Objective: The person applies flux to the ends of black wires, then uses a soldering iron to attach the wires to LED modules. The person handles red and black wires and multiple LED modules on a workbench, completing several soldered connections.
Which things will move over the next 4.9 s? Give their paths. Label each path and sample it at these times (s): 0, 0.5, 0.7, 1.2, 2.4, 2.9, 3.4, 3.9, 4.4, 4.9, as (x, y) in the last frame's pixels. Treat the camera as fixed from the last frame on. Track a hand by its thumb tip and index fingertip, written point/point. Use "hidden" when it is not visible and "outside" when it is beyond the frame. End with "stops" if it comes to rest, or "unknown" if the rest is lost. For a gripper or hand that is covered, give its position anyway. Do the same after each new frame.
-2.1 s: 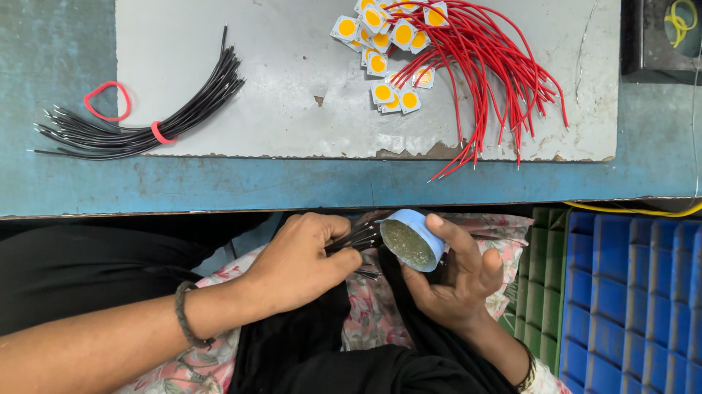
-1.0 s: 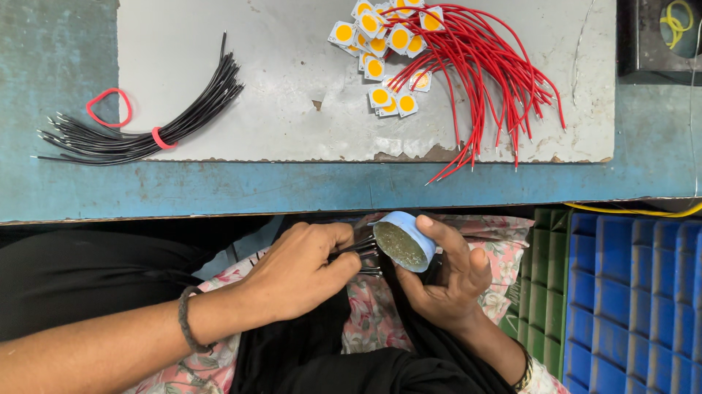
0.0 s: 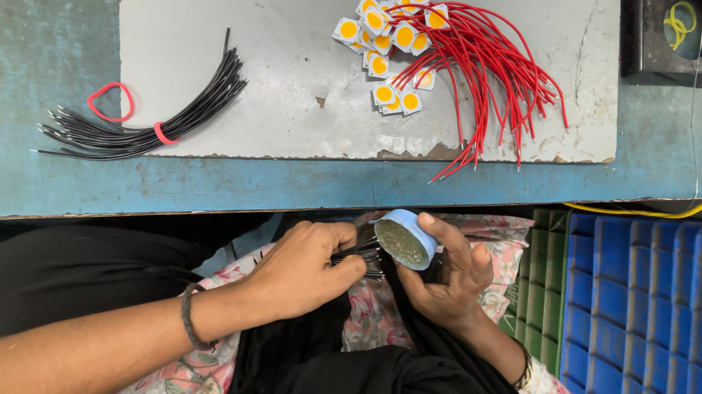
loose bunch of black wires: (353, 253) (345, 226) (342, 218) (332, 195) (310, 160) (307, 153) (310, 151) (310, 149) (308, 145) (312, 149)
small blue flux cup: (406, 239) (425, 223) (416, 222) (396, 202) (360, 164) (350, 162) (356, 159) (353, 159) (367, 153) (368, 154)
left hand: (356, 263)/(347, 258) (356, 237)/(341, 241) (355, 227)/(334, 232) (341, 205)/(329, 212) (321, 170)/(305, 178) (318, 163)/(302, 174) (317, 162)/(305, 174) (319, 158)/(310, 172) (316, 156)/(306, 170) (318, 159)/(319, 170)
right hand: (401, 255)/(487, 248) (409, 242)/(516, 223) (403, 242)/(501, 217) (386, 230)/(476, 185) (355, 194)/(434, 157) (347, 191)/(421, 157) (351, 193)/(428, 149) (352, 188)/(420, 149) (361, 187)/(444, 135) (363, 190)/(448, 135)

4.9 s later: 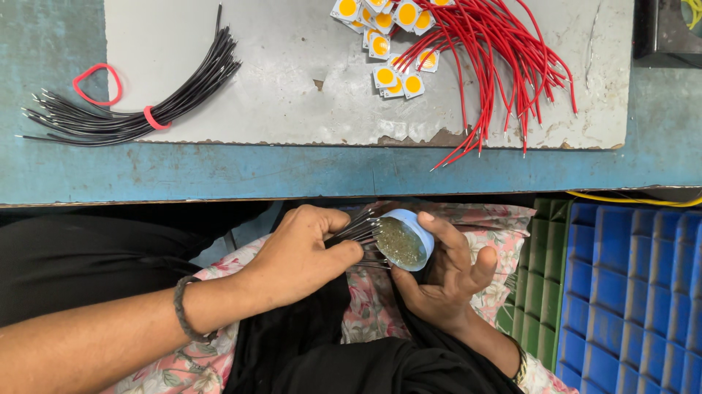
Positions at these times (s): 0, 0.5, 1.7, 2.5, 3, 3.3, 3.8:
loose bunch of black wires: (347, 233) (343, 230) (348, 248) stops
small blue flux cup: (404, 239) (397, 249) (405, 255) (412, 249) (410, 255) (406, 263) (413, 262)
left hand: (354, 248)/(352, 252) (354, 245)/(348, 264) (355, 266)/(350, 269) (361, 267)/(355, 264) (358, 265)/(346, 268) (361, 265)/(362, 269) (355, 261)/(354, 267)
right hand: (394, 261)/(494, 249) (388, 266)/(485, 271) (394, 270)/(490, 278) (396, 267)/(506, 256) (397, 275)/(503, 267) (393, 281)/(501, 278) (398, 277)/(509, 281)

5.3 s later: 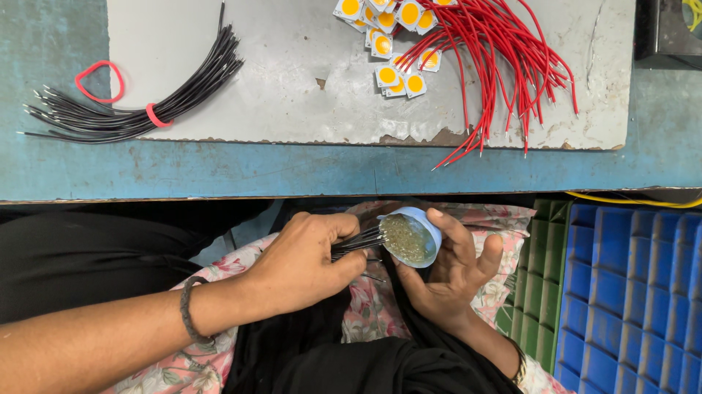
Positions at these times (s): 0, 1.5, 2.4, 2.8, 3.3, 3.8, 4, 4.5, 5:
loose bunch of black wires: (351, 243) (339, 213) (339, 190) (344, 181) (346, 193) (341, 203) (340, 209) stops
small blue flux cup: (410, 236) (395, 213) (410, 202) (414, 193) (411, 201) (397, 213) (394, 215) (383, 217) (385, 211)
left hand: (360, 256)/(351, 253) (337, 224)/(327, 217) (353, 204)/(342, 199) (363, 190)/(341, 202) (356, 214)/(352, 209) (351, 225)/(332, 217) (348, 229)/(334, 221) (349, 231)/(335, 227) (346, 229)/(334, 221)
right hand: (396, 257)/(498, 239) (384, 240)/(470, 182) (397, 229)/(499, 180) (398, 219)/(505, 180) (396, 226)/(504, 190) (380, 235)/(483, 211) (378, 236)/(478, 221) (361, 238)/(469, 242) (369, 231)/(469, 227)

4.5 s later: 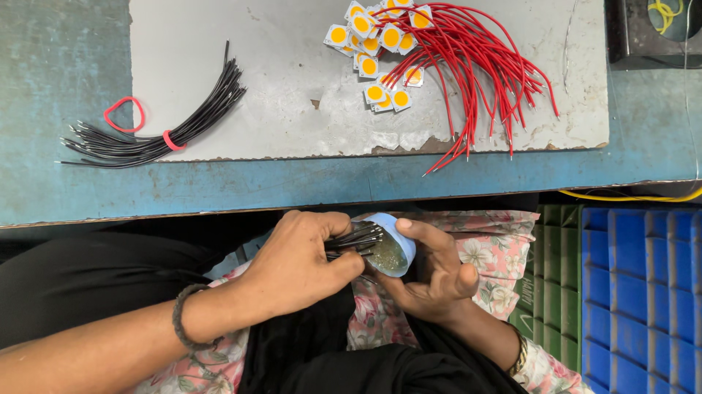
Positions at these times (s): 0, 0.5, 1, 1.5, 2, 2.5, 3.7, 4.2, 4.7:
loose bunch of black wires: (346, 240) (342, 238) (347, 236) (345, 237) (340, 222) (344, 207) (359, 202) (355, 199) (350, 194)
small blue flux cup: (387, 244) (389, 237) (388, 236) (384, 240) (400, 226) (408, 216) (409, 203) (400, 199) (406, 195)
left hand: (355, 259)/(342, 254) (352, 257)/(341, 248) (356, 256)/(339, 248) (356, 255)/(339, 249) (350, 243)/(345, 240) (351, 226)/(349, 229) (381, 214)/(357, 218) (377, 209)/(354, 217) (377, 203)/(363, 211)
right hand: (368, 263)/(467, 269) (375, 255)/(468, 253) (370, 258)/(470, 253) (371, 258)/(468, 257) (386, 244)/(486, 237) (395, 239)/(492, 222) (389, 234)/(493, 204) (381, 233)/(483, 203) (388, 228)/(488, 196)

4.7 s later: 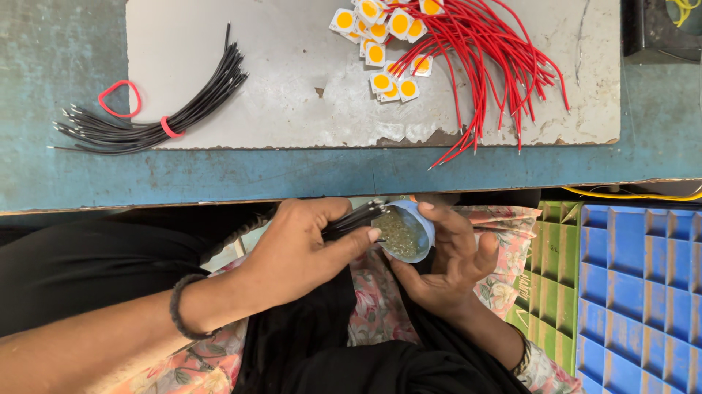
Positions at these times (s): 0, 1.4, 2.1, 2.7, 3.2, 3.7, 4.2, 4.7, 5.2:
loose bunch of black wires: (347, 223) (89, 154) (205, 157) (254, 158) (270, 143) (336, 245) (336, 273) (274, 197) (269, 170)
small blue flux cup: (404, 230) (611, 32) (687, 41) stops
bunch of LED modules with red wires: (442, 47) (442, 47) (442, 47) (442, 47) (442, 47) (442, 47) (442, 47) (518, 114) (528, 131)
single yellow and white LED module: hidden hidden hidden hidden hidden hidden hidden (413, 136) (402, 149)
left hand: (375, 234)/(360, 240) (157, 167)/(157, 162) (258, 123)/(254, 128) (295, 143)/(290, 142) (307, 162)/(302, 157) (352, 260)/(353, 237) (374, 304)/(371, 279) (330, 219)/(333, 184) (339, 194)/(341, 159)
right hand: (386, 251)/(489, 235) (546, 89)/outside unknown

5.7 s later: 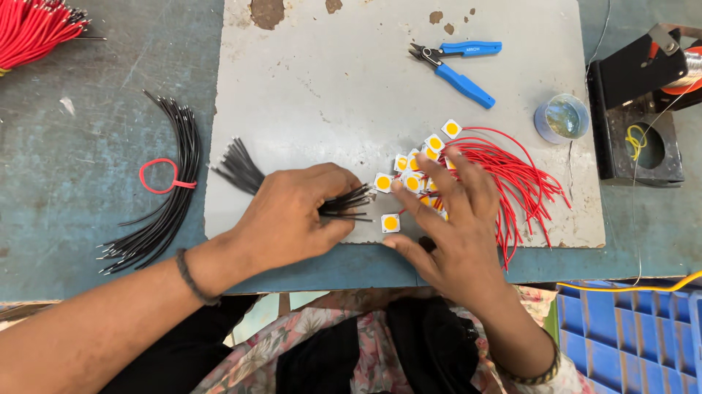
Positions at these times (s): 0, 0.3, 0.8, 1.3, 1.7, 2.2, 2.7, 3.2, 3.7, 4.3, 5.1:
loose bunch of black wires: (292, 199) (292, 197) (292, 216) (288, 214) (285, 209) (273, 207) (275, 205) (296, 211) (304, 206) (302, 200) (292, 191)
single yellow and white LED module: (383, 183) (378, 190) (368, 208) (360, 210) (363, 209) (356, 217) (357, 216) (371, 215) (377, 209) (375, 203) (367, 193)
yellow and blue soldering iron: outside outside outside outside outside outside outside (697, 300) (500, 308) (476, 270) (475, 239)
left hand: (344, 221)/(352, 192) (349, 220)/(362, 185) (340, 247)/(351, 213) (336, 244)/(356, 207) (337, 238)/(356, 202) (324, 254)/(345, 212) (329, 249)/(347, 211) (345, 243)/(362, 209) (355, 241)/(369, 202) (355, 235)/(370, 196) (346, 220)/(360, 188)
right hand: (386, 236)/(391, 193) (380, 232)/(380, 196) (374, 246)/(371, 217) (371, 241)/(370, 215) (378, 233)/(387, 188) outside outside outside/(696, 278) (538, 242)/(542, 237) (523, 222)/(523, 219) (510, 210)/(513, 210)

